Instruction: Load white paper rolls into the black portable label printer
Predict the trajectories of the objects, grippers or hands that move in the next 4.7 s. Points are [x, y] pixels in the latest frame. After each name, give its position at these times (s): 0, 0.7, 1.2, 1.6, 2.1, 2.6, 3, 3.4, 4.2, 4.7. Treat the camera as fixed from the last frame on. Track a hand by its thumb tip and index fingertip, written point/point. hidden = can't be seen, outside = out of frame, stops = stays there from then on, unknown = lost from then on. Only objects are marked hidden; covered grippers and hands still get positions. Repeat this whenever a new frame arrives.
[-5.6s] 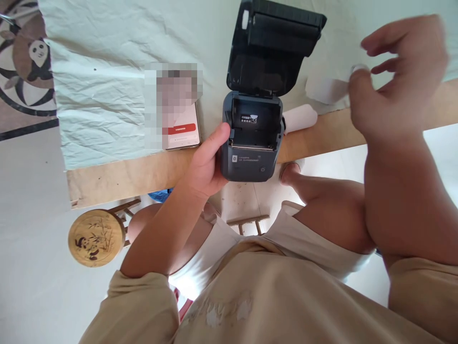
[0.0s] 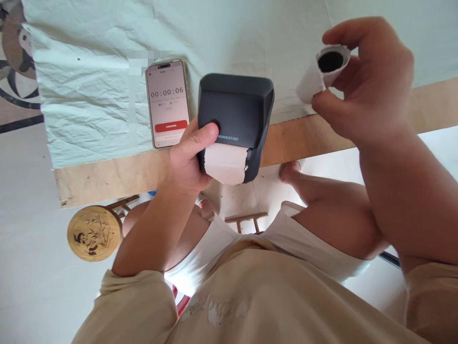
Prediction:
black portable label printer: [235, 126] [237, 125] [247, 125] [250, 132] [253, 128] [258, 131] [256, 133] [251, 127] [244, 122] [246, 124]
white paper roll with narrow core: [226, 162] [230, 164] [242, 163] [243, 170] [250, 160] [261, 135] [263, 142] [390, 56] [367, 64] [367, 64]
white paper roll with wide black core: [322, 74] [309, 75] [296, 76] [296, 76] [296, 76] [296, 76] [296, 76] [296, 76] [296, 76] [310, 87]
left hand: [189, 102]/[226, 120] [222, 114]/[229, 117] [213, 109]/[232, 113] [198, 102]/[233, 119] [210, 95]/[246, 120] [236, 113]/[255, 122] [246, 119]/[259, 130] [210, 96]/[245, 120] [190, 93]/[241, 119] [197, 99]/[240, 118]
right hand: [313, 98]/[310, 50] [271, 130]/[277, 60] [256, 147]/[263, 86] [258, 163]/[262, 88] [277, 137]/[287, 122] [284, 123]/[277, 117] [266, 154]/[271, 137] [402, 44]/[388, 33] [288, 105]/[296, 52] [294, 116]/[300, 57]

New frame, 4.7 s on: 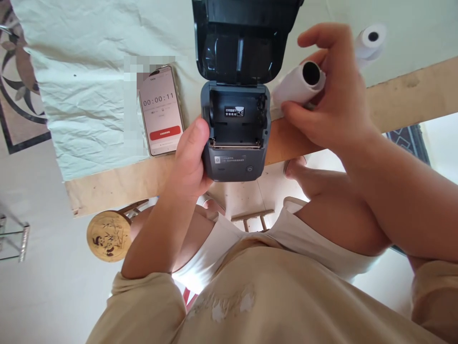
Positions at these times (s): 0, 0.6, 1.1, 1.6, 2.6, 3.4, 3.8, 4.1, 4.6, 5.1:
black portable label printer: [236, 128] [237, 127] [237, 123] [241, 130] [244, 140] [238, 131] [238, 131] [238, 135] [241, 133] [242, 137]
white paper roll with wide black core: [299, 84] [289, 107] [335, 47] [294, 83] [254, 119] [240, 142] [242, 143] [242, 145] [246, 170] [241, 176]
left hand: [183, 107]/[230, 121] [179, 107]/[229, 123] [189, 107]/[225, 126] [200, 105]/[228, 121] [219, 118]/[239, 130] [242, 149]/[220, 101] [240, 145]/[215, 96] [243, 150]/[216, 97] [234, 151]/[219, 102] [229, 131]/[231, 121]
right hand: [290, 113]/[290, 50] [292, 119]/[294, 97] [327, 80]/[344, 50] unknown

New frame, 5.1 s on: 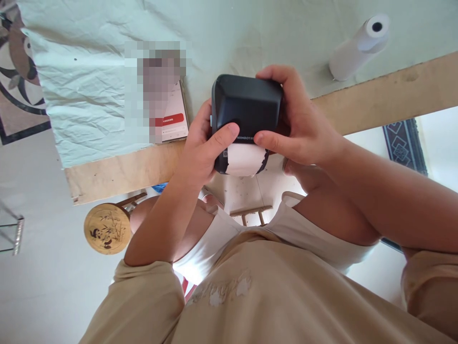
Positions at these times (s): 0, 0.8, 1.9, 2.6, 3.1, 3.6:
black portable label printer: [246, 122] [247, 123] [253, 127] [239, 116] [243, 116] [244, 120]
white paper roll with wide black core: [245, 160] [245, 160] [257, 132] [334, 52] [319, 61] [313, 75]
left hand: [234, 114]/[236, 106] [205, 94]/[229, 114] [238, 111]/[251, 105] [210, 94]/[231, 96] [218, 92]/[235, 99] [218, 96]/[231, 100]
right hand: [253, 143]/[253, 81] [265, 144]/[257, 79] [257, 127]/[261, 124] [327, 65]/[312, 43] [300, 95]/[304, 41] [322, 88]/[342, 2]

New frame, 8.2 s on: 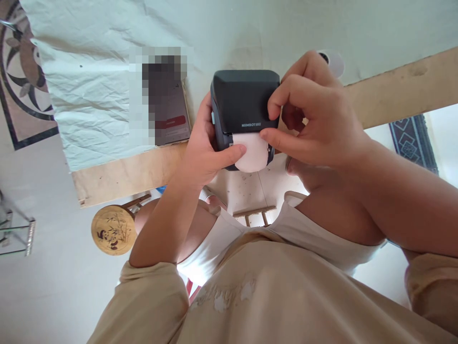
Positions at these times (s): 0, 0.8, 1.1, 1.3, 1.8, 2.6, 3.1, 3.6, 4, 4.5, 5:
black portable label printer: [245, 118] [247, 124] [246, 125] [245, 126] [249, 115] [257, 130] [248, 124] stops
white paper roll with narrow core: [250, 151] [249, 159] [256, 158] [253, 159] [259, 129] [265, 131] [416, 3] [377, 40] [377, 46] stops
white paper roll with wide black core: [329, 64] [329, 64] [329, 64] [329, 64] [329, 64] [329, 64] [329, 64] [329, 64] [329, 64] [332, 46] [312, 81]
left hand: [248, 147]/[233, 101] [236, 120]/[235, 103] [208, 95]/[235, 100] [209, 97]/[231, 100] [210, 95]/[237, 96] [241, 118]/[251, 105] [223, 106]/[236, 94] [221, 104]/[235, 93] [222, 105]/[238, 96] [225, 107]/[237, 95] [227, 104]/[237, 95]
right hand: [262, 130]/[269, 119] [250, 143]/[249, 81] [253, 137]/[254, 72] [256, 143]/[255, 71] [271, 106]/[274, 63] [260, 135]/[266, 123] outside [343, 79]/[375, 24] [297, 91]/[307, 33] [324, 75]/outside [297, 118]/[300, 33]

